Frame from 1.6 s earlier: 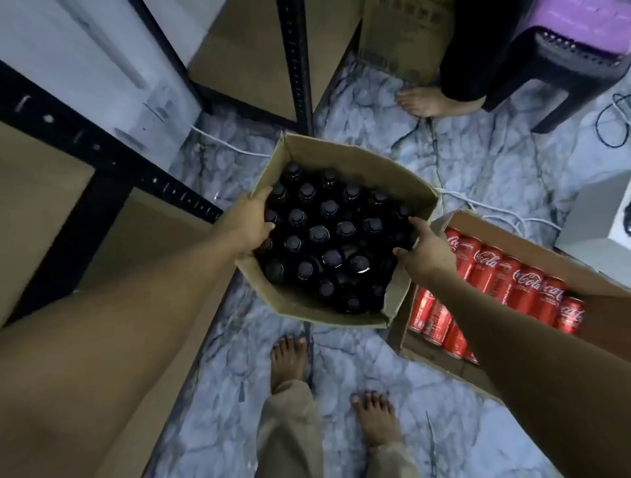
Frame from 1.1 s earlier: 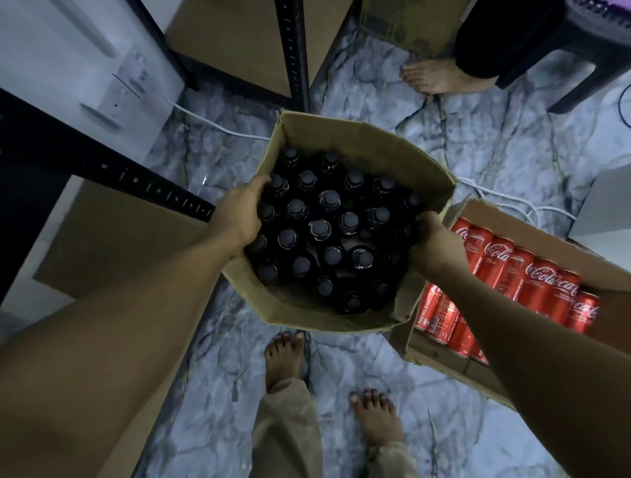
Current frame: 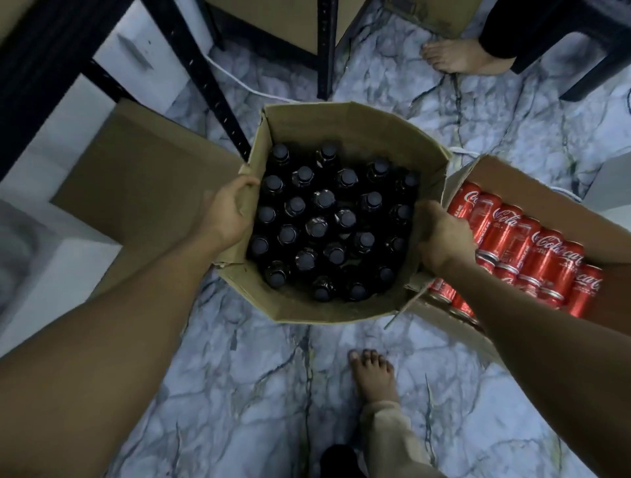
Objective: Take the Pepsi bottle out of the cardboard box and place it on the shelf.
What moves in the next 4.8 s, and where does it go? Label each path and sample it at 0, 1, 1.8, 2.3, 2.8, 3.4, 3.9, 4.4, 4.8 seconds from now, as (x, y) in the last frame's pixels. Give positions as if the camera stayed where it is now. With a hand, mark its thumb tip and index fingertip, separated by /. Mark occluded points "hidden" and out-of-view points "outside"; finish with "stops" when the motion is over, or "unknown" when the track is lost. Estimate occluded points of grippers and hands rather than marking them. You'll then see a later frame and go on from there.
open cardboard box of Pepsi bottles: (333, 215) (318, 266) (263, 359) (193, 457) outside outside outside stops
small Pepsi bottle: (297, 207) (297, 207) (297, 207) (297, 207) (297, 207) (297, 207) (297, 207) outside outside
small Pepsi bottle: (372, 202) (372, 202) (372, 202) (372, 202) (372, 202) (372, 202) (372, 202) (148, 453) outside
left hand: (233, 216)/(259, 182) (225, 253)/(222, 253) (153, 429)/(157, 434) outside outside outside outside outside outside
right hand: (427, 233)/(420, 205) (399, 279)/(417, 277) (349, 311)/(355, 313) (261, 381)/(258, 392) (179, 457)/(176, 474) (161, 467)/(147, 433) outside (157, 458)/(138, 451) outside

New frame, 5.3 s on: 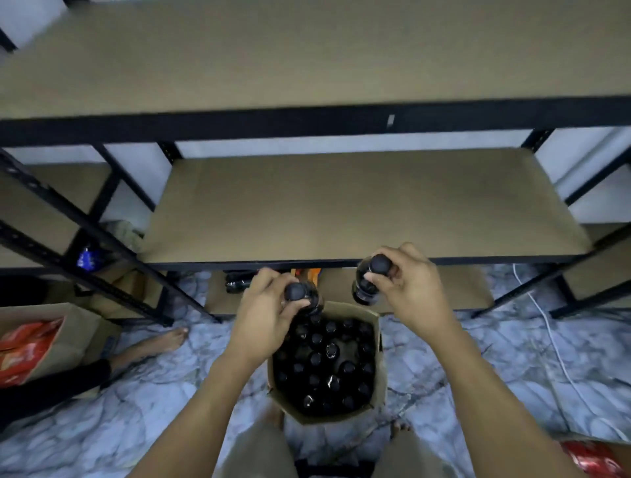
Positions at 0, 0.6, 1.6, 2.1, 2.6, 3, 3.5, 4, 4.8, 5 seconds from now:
small Pepsi bottle: (304, 298) (250, 218) outside outside outside outside outside outside outside outside
small Pepsi bottle: (370, 280) (417, 195) outside outside outside outside outside outside stops
left hand: (306, 297)/(297, 285) (257, 169)/(258, 147) outside outside (460, 25)/outside (492, 27)/outside (544, 13)/outside outside (513, 46)/(469, 55) (451, 87)/(423, 79)
right hand: (366, 276)/(371, 260) (420, 141)/(434, 126) outside (564, 20)/outside (589, 19)/outside outside outside (630, 28)/outside (542, 65)/(538, 50) (499, 104)/(502, 79)

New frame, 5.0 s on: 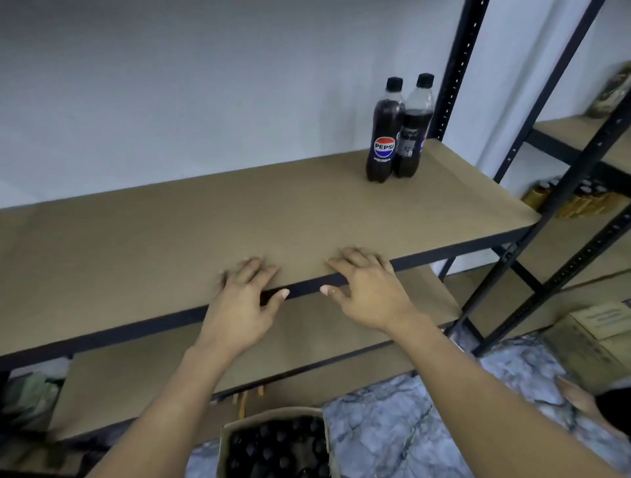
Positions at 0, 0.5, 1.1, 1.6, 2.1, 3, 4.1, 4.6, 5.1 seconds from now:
small Pepsi bottle: hidden outside outside outside (263, 473) (203, 403) (258, 291) (262, 292) (266, 200)
small Pepsi bottle: hidden (281, 464) (281, 464) (290, 456) (299, 448) (292, 366) (315, 137) (307, 137) (311, 150)
left hand: (284, 289)/(276, 265) (221, 470)/(221, 439) outside/(254, 473) outside/(271, 466) outside/(261, 467) (177, 399)/(178, 369) (250, 248)/(243, 228) (261, 244)/(254, 225) (270, 127)/(265, 109)
right hand: (324, 285)/(328, 257) (289, 449)/(294, 406) (284, 473)/(282, 450) (288, 463)/(285, 452) (297, 456)/(295, 441) (264, 358)/(277, 346) (304, 86)/(318, 90) (298, 98)/(311, 83) (329, 208)/(336, 181)

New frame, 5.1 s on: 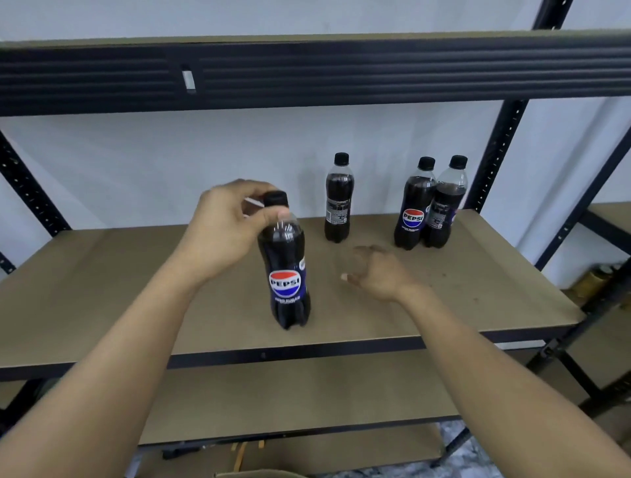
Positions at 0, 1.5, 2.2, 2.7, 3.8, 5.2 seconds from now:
small Pepsi bottle: (284, 261) (301, 203) stops
small Pepsi bottle: outside outside outside outside outside (136, 470)
small Pepsi bottle: outside outside outside outside outside (225, 405)
left hand: (286, 211)/(284, 195) (260, 314)/(253, 295) outside outside outside (147, 439)/(149, 418)
right hand: (344, 276)/(356, 249) (314, 319)/(322, 297) outside outside outside (208, 385)/(223, 369)

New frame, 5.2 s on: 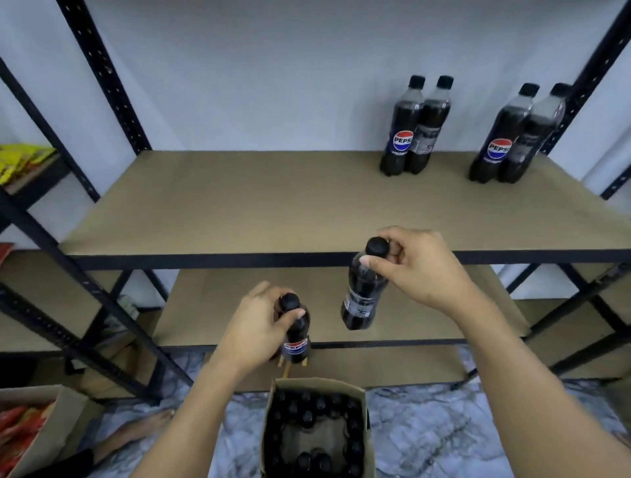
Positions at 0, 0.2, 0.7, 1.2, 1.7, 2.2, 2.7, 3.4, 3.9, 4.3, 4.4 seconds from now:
small Pepsi bottle: (294, 328) (309, 311) (284, 308) (260, 310) (268, 298) (276, 279) (280, 173) (292, 128) (291, 135) (291, 146) (291, 146)
small Pepsi bottle: (365, 284) (387, 231) (339, 134) (326, 129) stops
left hand: (298, 308)/(293, 294) (309, 292)/(305, 278) (285, 282)/(284, 273) (259, 285)/(257, 275) (266, 272)/(265, 260) (279, 241)/(278, 233) (281, 101)/(280, 104) (299, 74)/(294, 78) (298, 98)/(288, 76) (306, 219)/(293, 203) (304, 239)/(292, 226)
right hand: (366, 260)/(374, 250) (384, 195)/(392, 188) (337, 80)/(347, 89) (320, 89)/(332, 94) (323, 120)/(337, 100) (347, 220)/(358, 203) (348, 218)/(358, 203) (348, 215)/(359, 199) (348, 213)/(359, 199) (348, 219)/(357, 204) (347, 225)/(353, 209)

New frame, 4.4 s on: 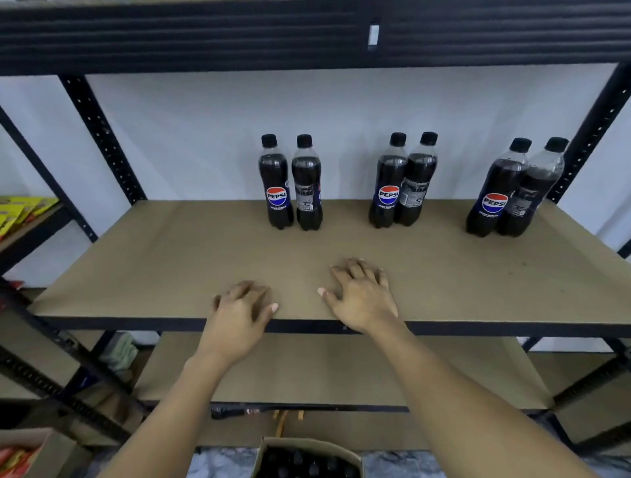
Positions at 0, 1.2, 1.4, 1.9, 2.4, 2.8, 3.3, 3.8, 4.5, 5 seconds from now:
small Pepsi bottle: hidden hidden hidden outside outside outside (246, 466) (240, 410) (181, 347) (131, 342)
small Pepsi bottle: hidden outside outside outside outside outside (309, 458) (294, 393) (231, 213) (219, 186)
left hand: (273, 304)/(265, 286) outside outside outside outside outside (254, 469)/(246, 456) (245, 386)/(240, 369) (183, 308)/(177, 301) (136, 310)/(131, 300)
right hand: (322, 287)/(333, 266) outside outside outside outside outside (310, 458)/(316, 443) (296, 371)/(300, 357) (213, 157)/(234, 156) (212, 153)/(222, 151)

